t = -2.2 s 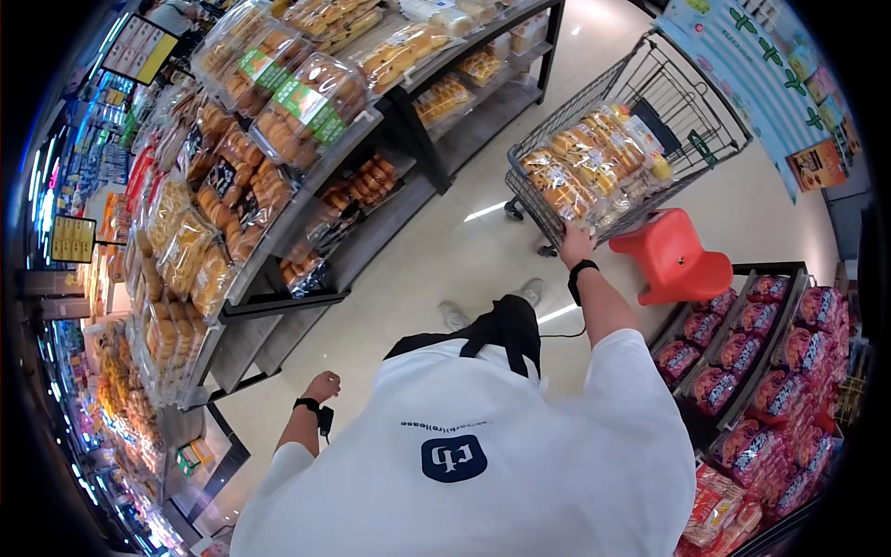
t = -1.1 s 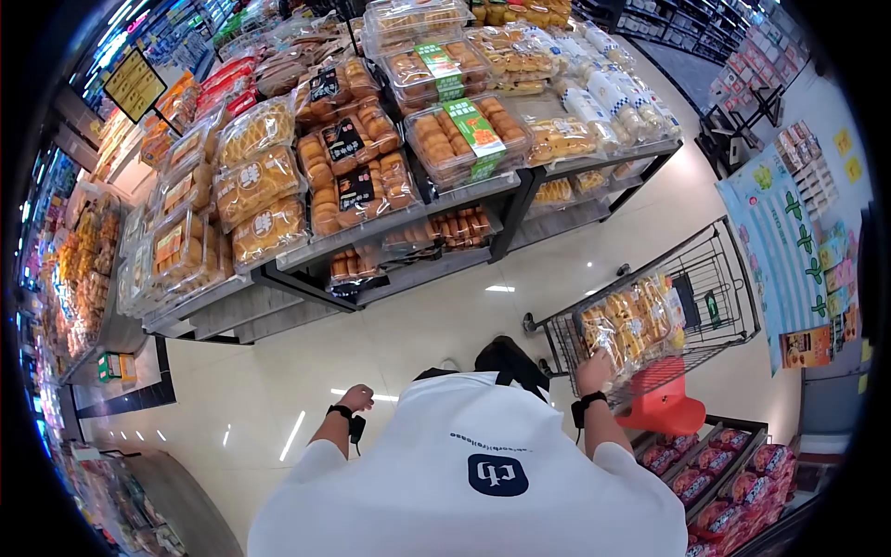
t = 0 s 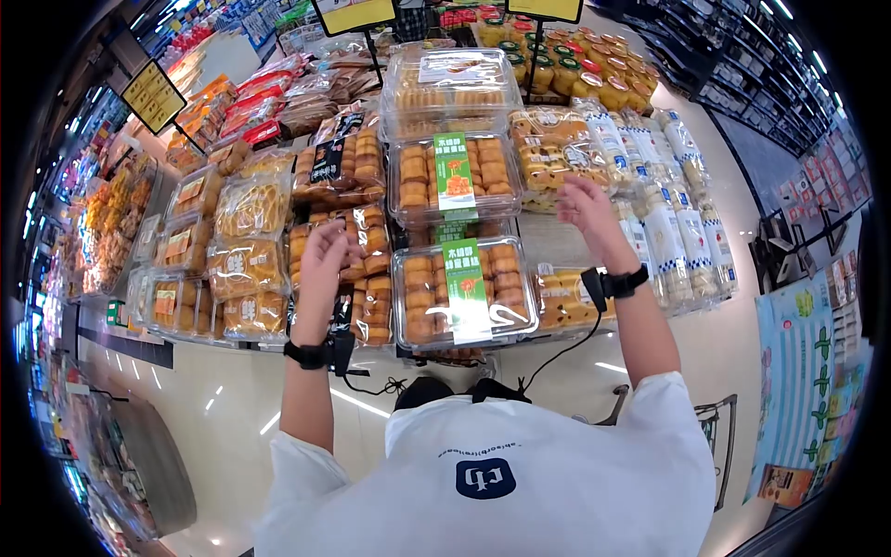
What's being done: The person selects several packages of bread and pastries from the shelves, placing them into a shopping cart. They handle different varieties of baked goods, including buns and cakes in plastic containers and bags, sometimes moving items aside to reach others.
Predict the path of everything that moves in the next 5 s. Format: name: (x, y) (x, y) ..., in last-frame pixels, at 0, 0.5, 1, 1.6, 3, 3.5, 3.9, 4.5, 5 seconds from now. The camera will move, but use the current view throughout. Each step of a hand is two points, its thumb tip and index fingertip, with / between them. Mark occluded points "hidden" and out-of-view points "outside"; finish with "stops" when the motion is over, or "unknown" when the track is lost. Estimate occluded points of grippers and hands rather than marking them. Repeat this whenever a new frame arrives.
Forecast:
clear box of milk bread with white label: (448, 81) (449, 82) (450, 88) (440, 146) (581, 502) (607, 528) (642, 498) (646, 469) (643, 470)
left hand: (342, 237)/(344, 225) (373, 118)/(373, 119) (376, 114)/(380, 119) (372, 185)/(365, 167) (556, 485)/(567, 463) (605, 516)/(605, 492) (643, 488)/(641, 468) (643, 461)/(656, 444) (616, 458)/(620, 455)
right hand: (569, 187)/(564, 180) (521, 99)/(515, 107) (524, 103)/(520, 104) (539, 167)/(535, 154) (578, 554)/(588, 542) outside/(601, 556) (638, 530)/(635, 528) (645, 499)/(643, 498) (583, 521)/(590, 519)

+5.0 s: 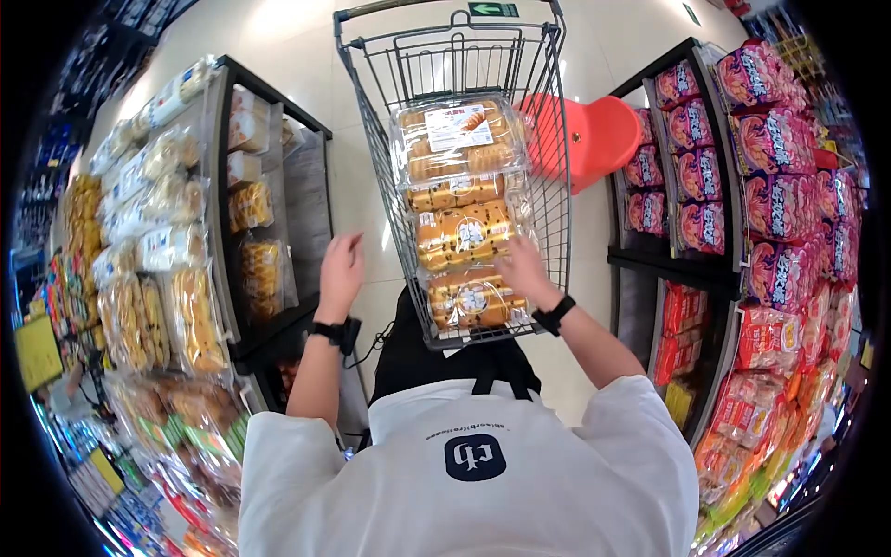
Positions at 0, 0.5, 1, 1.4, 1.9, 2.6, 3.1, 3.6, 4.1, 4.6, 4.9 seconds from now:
wire shopping cart: (466, 174) (460, 180) (440, 208) (437, 232) (465, 192) stops
clear box of honey cakes with green label: (158, 425) (158, 425) (158, 425) (158, 425) (158, 425) (157, 426) (150, 458) (204, 462) (393, 375) (488, 264) (475, 224)
left hand: (359, 251)/(360, 240) (424, 456)/(425, 457) (423, 478)/(428, 476) (372, 488)/(374, 484) (248, 512)/(246, 506) (181, 464)/(189, 463) (185, 499)/(180, 490) (221, 502)/(204, 482) (354, 421)/(343, 396) (446, 291)/(415, 270) (445, 256)/(418, 234)
right hand: (500, 259)/(502, 243) (505, 338)/(512, 332) (460, 354)/(458, 338) (389, 380)/(386, 365) (165, 411)/(163, 398) (143, 402)/(145, 389) (146, 440)/(134, 424) (224, 477)/(213, 441) (461, 393)/(456, 366) (541, 276)/(537, 271) (517, 228)/(521, 229)

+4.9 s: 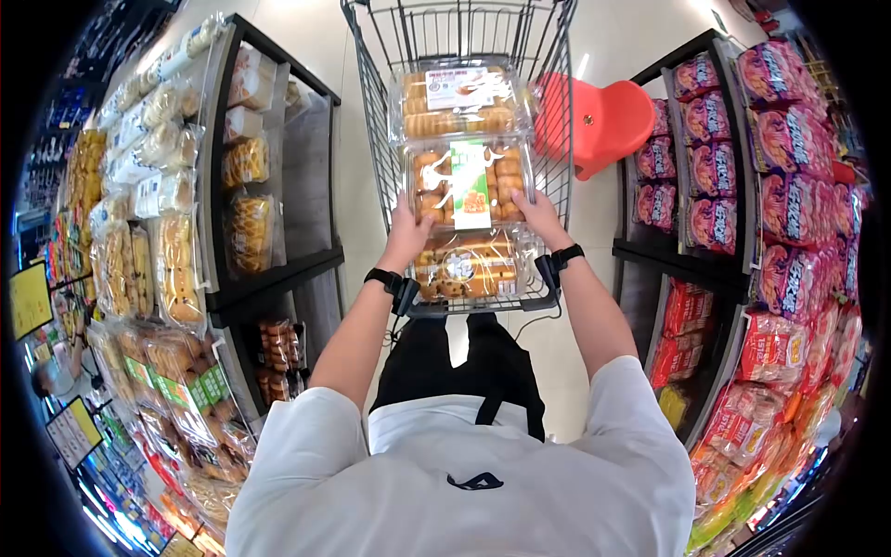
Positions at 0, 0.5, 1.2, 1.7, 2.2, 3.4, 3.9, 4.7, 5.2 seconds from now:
wire shopping cart: (464, 146) (464, 146) (471, 162) (450, 149) (446, 118) stops
clear box of honey cakes with green label: (139, 369) (139, 369) (139, 369) (139, 369) (139, 369) (141, 369) (133, 380) (135, 395) (275, 348)
left hand: (432, 214)/(406, 189) (440, 216)/(435, 190) (337, 363)/(334, 360) (392, 437)/(396, 437) (292, 456)/(294, 450) (154, 410)/(164, 411) (148, 425)/(154, 424) (160, 459)/(154, 445) (239, 416)/(237, 393)
right hand: (513, 193)/(518, 196) (504, 187)/(520, 183) (540, 270)/(535, 256) (506, 308)/(501, 291) (304, 337)/(289, 327) (131, 344)/(135, 333) (123, 359)/(122, 342) (118, 389)/(121, 373) (314, 394)/(315, 366)

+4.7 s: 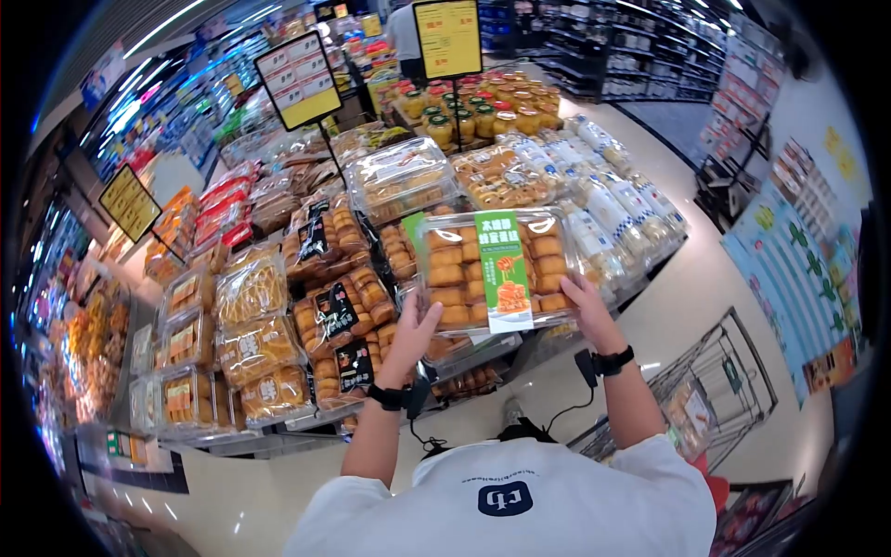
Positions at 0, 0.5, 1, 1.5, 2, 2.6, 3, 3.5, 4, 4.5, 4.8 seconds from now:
wire shopping cart: (689, 397) (689, 397) (689, 397) (689, 397) (689, 397) (689, 397) (673, 444) (672, 446) (658, 473) (634, 468) (627, 473)
clear box of honey cakes with green label: (497, 269) (604, 418) (619, 495) (614, 486) (640, 466) (657, 453) stops
left hand: (439, 305)/(429, 284) (553, 412)/(559, 400) (607, 478)/(606, 474) (609, 466)/(599, 465) (636, 447)/(629, 441) (643, 433)/(645, 419) (597, 459)/(588, 456) (580, 485)/(573, 482) (402, 514)/(399, 520) (341, 520)/(339, 523) (323, 471)/(325, 472)
right hand: (564, 280)/(554, 271) (644, 464)/(636, 454) (639, 529)/(628, 528) (638, 515)/(629, 520) (664, 494)/(657, 496) (668, 484)/(675, 485) (619, 518)/(626, 515) (604, 538)/(616, 528) (570, 521)/(580, 508) (556, 516)/(575, 501) (549, 516)/(559, 512)

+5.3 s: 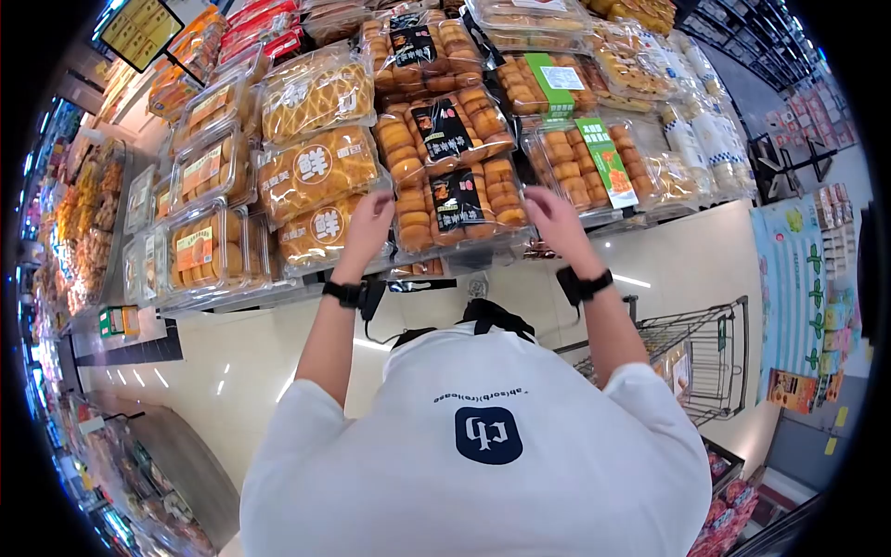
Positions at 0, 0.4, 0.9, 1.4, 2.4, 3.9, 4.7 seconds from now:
bag of cakes with black label: (443, 131) (441, 130) (440, 129) (465, 112) (668, 368) (679, 371) (687, 362)
left hand: (392, 206)/(389, 197) (421, 159)/(395, 152) (417, 147)/(378, 140) (405, 132)/(397, 130) (645, 337)/(648, 331) (688, 357)/(695, 341) (516, 368)/(512, 363)
right hand: (528, 207)/(528, 194) (479, 123)/(505, 109) (472, 105)/(496, 114) (502, 107)/(523, 92) (691, 457)/(698, 429) (693, 399)/(694, 406) (610, 431)/(612, 427)

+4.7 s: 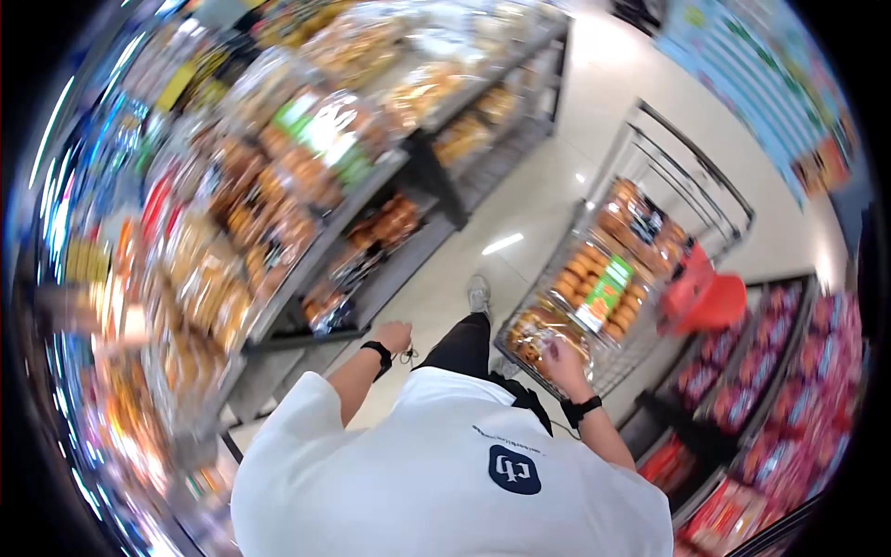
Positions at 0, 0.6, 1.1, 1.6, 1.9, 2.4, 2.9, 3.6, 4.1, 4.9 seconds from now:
wire shopping cart: (626, 258) (595, 276) (592, 272) (566, 185) stops
bag of cakes with black label: (253, 212) (253, 212) (253, 212) (253, 212) (253, 212) (253, 212) (253, 212) (251, 205) (245, 208) (236, 262)
left hand: (408, 339)/(405, 337) (377, 444)/(380, 447) (325, 432)/(329, 438) (305, 405)/(310, 406) (283, 371)/(288, 370) (231, 324)/(234, 323) (218, 286)/(220, 281) (249, 242)/(241, 240) (227, 233)/(227, 231) (212, 309)/(207, 299)
right hand: (547, 350)/(550, 345) (510, 366)/(523, 361) (519, 366)/(531, 354) (351, 298)/(349, 294) (271, 248)/(268, 248) (253, 226)/(251, 224) (263, 221)/(266, 207) (274, 189)/(284, 175) (279, 193)/(285, 180) (251, 224)/(269, 221)

